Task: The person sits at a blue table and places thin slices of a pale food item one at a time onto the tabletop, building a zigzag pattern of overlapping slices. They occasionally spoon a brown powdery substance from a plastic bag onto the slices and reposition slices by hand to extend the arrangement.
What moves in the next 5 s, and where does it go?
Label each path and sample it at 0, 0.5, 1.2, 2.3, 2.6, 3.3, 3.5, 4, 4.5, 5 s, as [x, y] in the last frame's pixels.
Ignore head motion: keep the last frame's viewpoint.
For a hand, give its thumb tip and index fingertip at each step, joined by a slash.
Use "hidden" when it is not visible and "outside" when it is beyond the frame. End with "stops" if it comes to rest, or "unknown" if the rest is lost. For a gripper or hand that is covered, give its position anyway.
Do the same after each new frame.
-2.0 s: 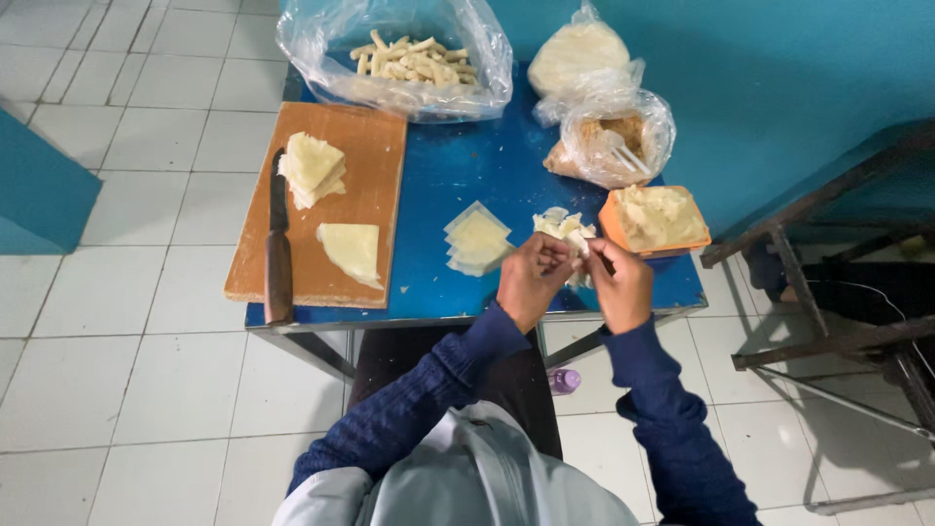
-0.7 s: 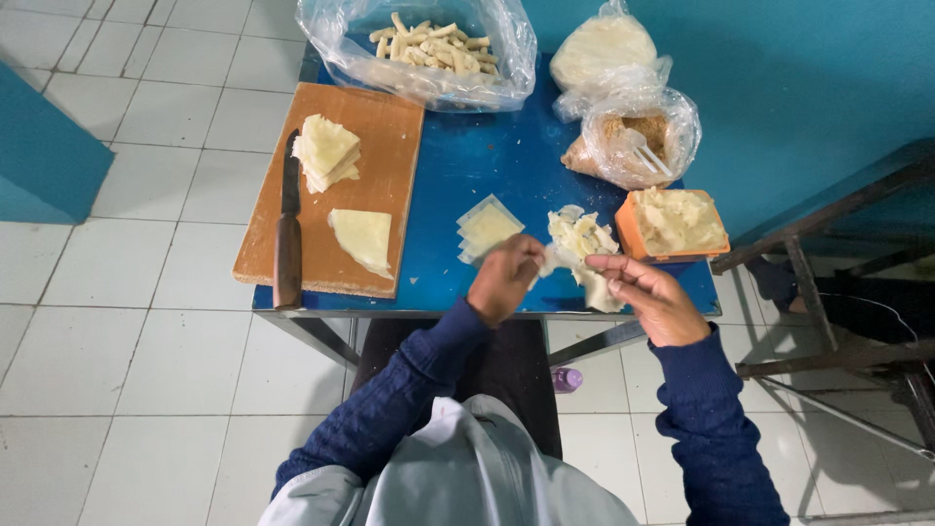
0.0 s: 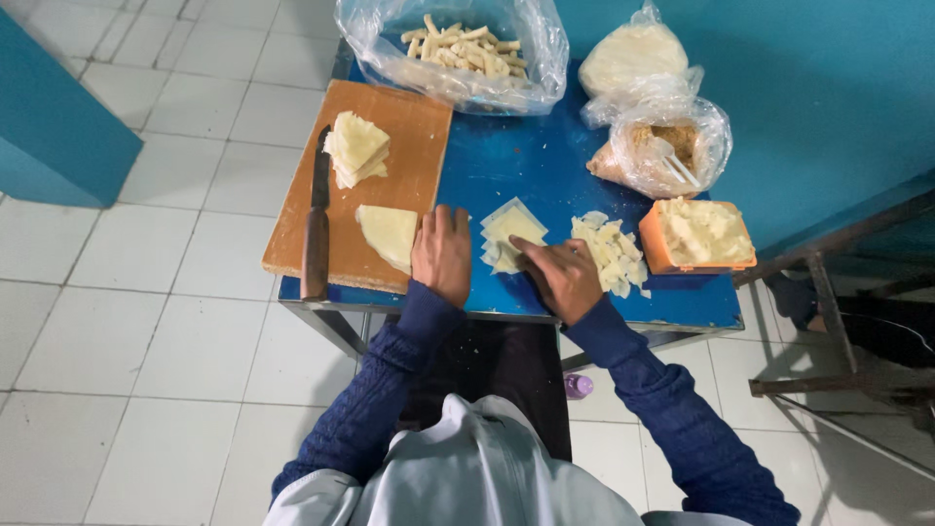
white plastic spoon: [682, 169] [682, 169] [688, 145] [631, 198] [542, 256] [593, 202] [686, 149] [680, 169] stops
left hand: [459, 237]/[461, 217] [503, 264]/[492, 247] [493, 262]/[480, 253] [491, 257]/[486, 243] [493, 253]/[486, 242] [501, 252]/[495, 242] [502, 253]/[495, 242] [504, 255]/[496, 243] [498, 254]/[490, 243] [511, 252]/[506, 237]
right hand: [527, 263]/[513, 237] [615, 221]/[608, 211] [696, 152]/[702, 152] [666, 222]/[658, 214] [578, 265]/[574, 261] [639, 233]/[636, 230] [706, 169]/[706, 172] [551, 249]/[555, 242] [544, 253]/[545, 248] [543, 272]/[539, 253]

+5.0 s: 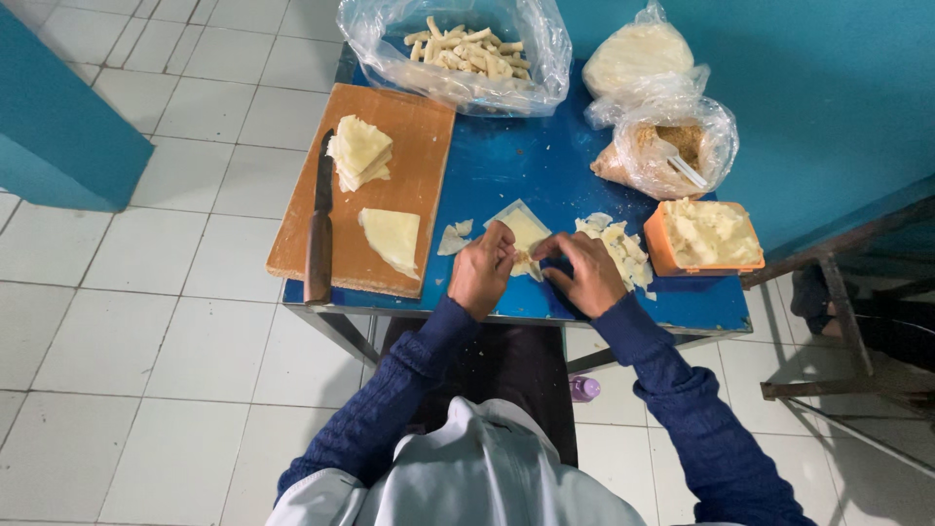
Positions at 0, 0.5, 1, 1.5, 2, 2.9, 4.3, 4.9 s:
left hand: [515, 254]/[510, 239] [519, 270]/[520, 253] [516, 242]/[517, 235] [523, 247]/[516, 233] [517, 259]/[515, 247] [496, 262]/[531, 243] [491, 277]/[512, 255] [514, 255]/[518, 243]
right hand: [547, 274]/[543, 255] [534, 247]/[542, 243] [533, 255]/[535, 251] [526, 250]/[530, 244] stops

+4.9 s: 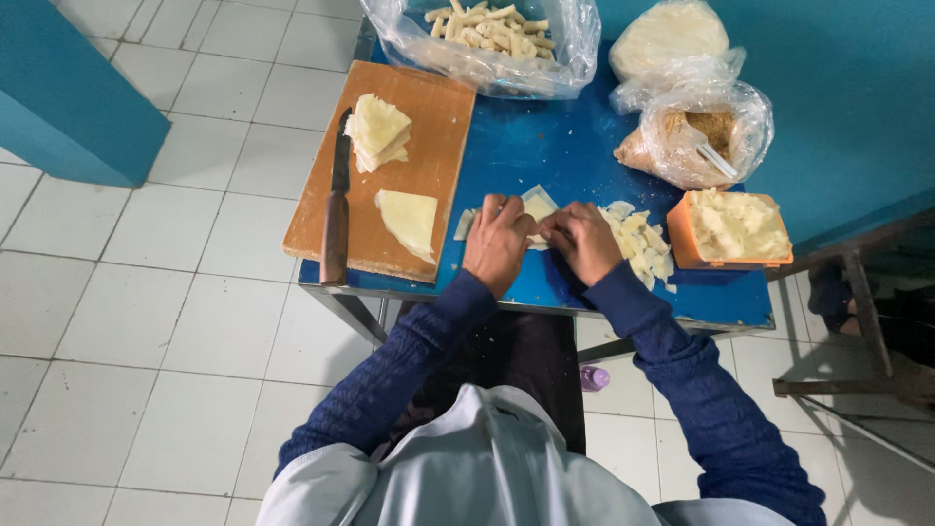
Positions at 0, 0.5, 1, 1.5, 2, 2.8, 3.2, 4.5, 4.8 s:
thin pale pastry wrapper: [538, 231] [538, 230] [530, 215] [554, 188] hidden hidden hidden hidden hidden
small torn pastry scrap: [465, 225] [465, 225] [465, 225] [465, 225] [465, 225] [535, 246] [511, 259] hidden hidden
left hand: [530, 242]/[534, 230] [529, 235]/[529, 225] [516, 233]/[504, 213] [518, 233]/[496, 211] [471, 230]/[466, 219] [529, 237]/[524, 228] [508, 243]/[511, 239] [511, 238]/[491, 220] [509, 239]/[494, 225]
right hand: [543, 232]/[544, 226] [544, 235]/[544, 226] [566, 221]/[536, 194] [553, 182]/[556, 141] [533, 155]/[520, 138] [543, 237]/[539, 228] [618, 239]/[614, 230] [740, 142]/[745, 153] [728, 133]/[727, 148]

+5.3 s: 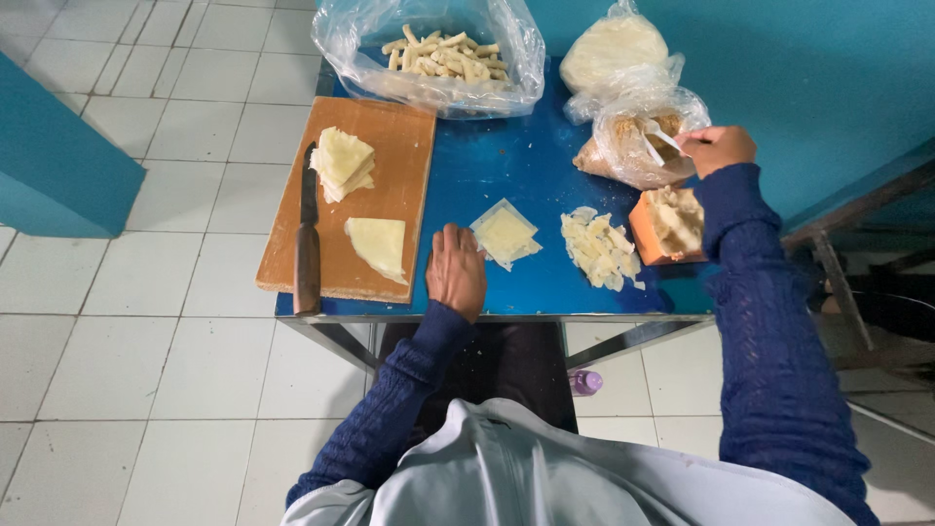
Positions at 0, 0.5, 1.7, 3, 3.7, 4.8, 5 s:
white plastic spoon: [665, 137] [650, 166] [686, 136] [661, 152] stops
left hand: [481, 251]/[468, 240] [485, 245]/[477, 238] [486, 246]/[480, 240] [508, 258]/[499, 234] [515, 268]/[508, 237] [501, 235]/[500, 234] [503, 229]/[500, 225]
right hand: [677, 134]/[674, 130] [678, 184]/[669, 174] [717, 134]/[716, 159] [536, 238]/[542, 234] [540, 253]/[531, 235] [518, 228]/[521, 223] [517, 230]/[513, 226]

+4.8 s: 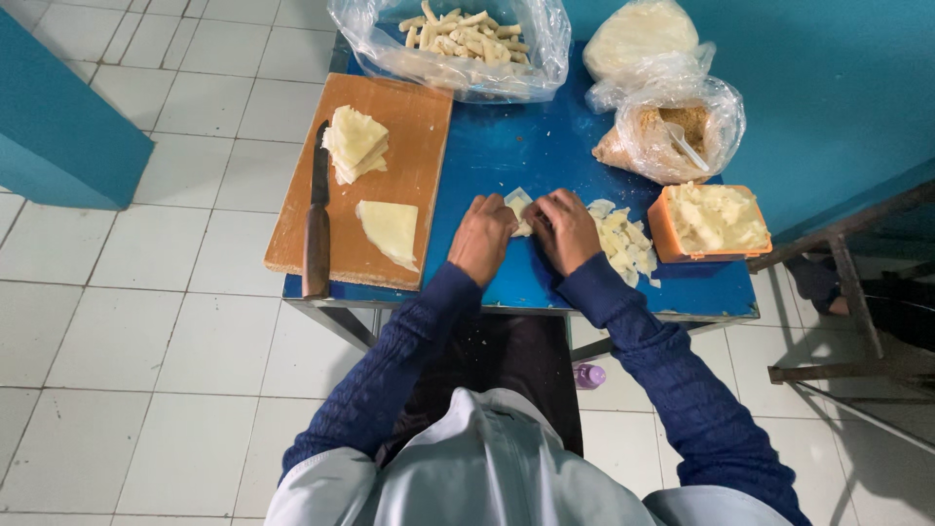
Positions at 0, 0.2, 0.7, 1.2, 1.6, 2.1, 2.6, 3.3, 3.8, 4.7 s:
thin pale pastry wrapper: [522, 219] [521, 223] [521, 223] [521, 221] [522, 220] [519, 220] [513, 213] [538, 176] hidden hidden
left hand: [513, 225]/[512, 223] [515, 219]/[512, 215] [515, 231]/[511, 225] [513, 217]/[511, 219] [510, 217]/[509, 218] [511, 224]/[511, 218] [503, 231]/[493, 206] [505, 229]/[490, 204] [501, 225]/[485, 204] [499, 221]/[491, 212]
right hand: [531, 218]/[534, 214] [530, 221]/[525, 216] [528, 230]/[531, 222] [526, 224]/[524, 217] [539, 233]/[529, 209] [530, 226]/[526, 219] [535, 218]/[518, 195] [529, 165]/[525, 123] [670, 66]/[661, 54] [695, 165]/[696, 155]

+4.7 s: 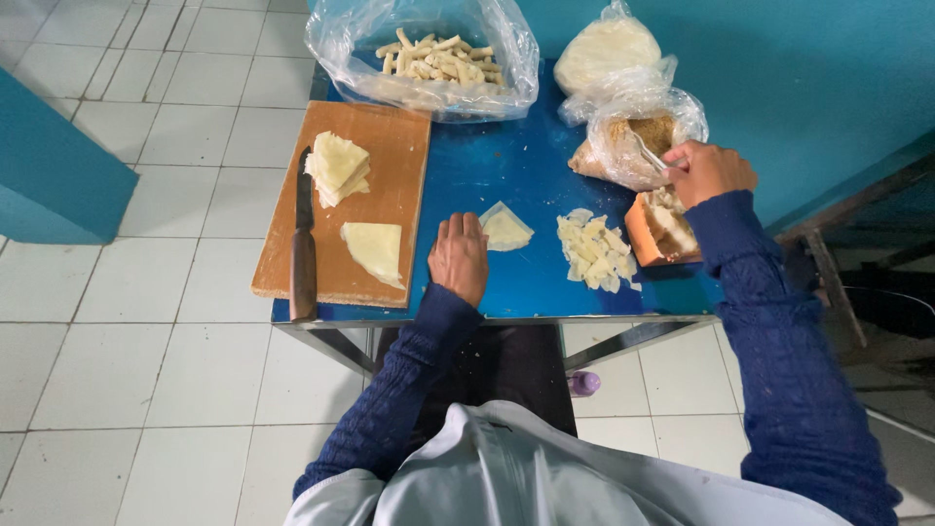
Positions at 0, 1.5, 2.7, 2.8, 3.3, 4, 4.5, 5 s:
white plastic spoon: [657, 159] [668, 144] [525, 237] [528, 239] [671, 138] [662, 159] stops
left hand: [484, 235]/[476, 227] [479, 236]/[478, 226] [482, 239]/[482, 217] [483, 238]/[483, 219] [493, 247]/[490, 222] [502, 258]/[500, 223] stops
right hand: [669, 170]/[669, 161] [686, 152]/[679, 148] [555, 243]/[552, 236] [560, 246]/[552, 238] [699, 152]/[696, 156] [532, 240]/[539, 234] [527, 235]/[531, 223] [522, 247]/[519, 230]

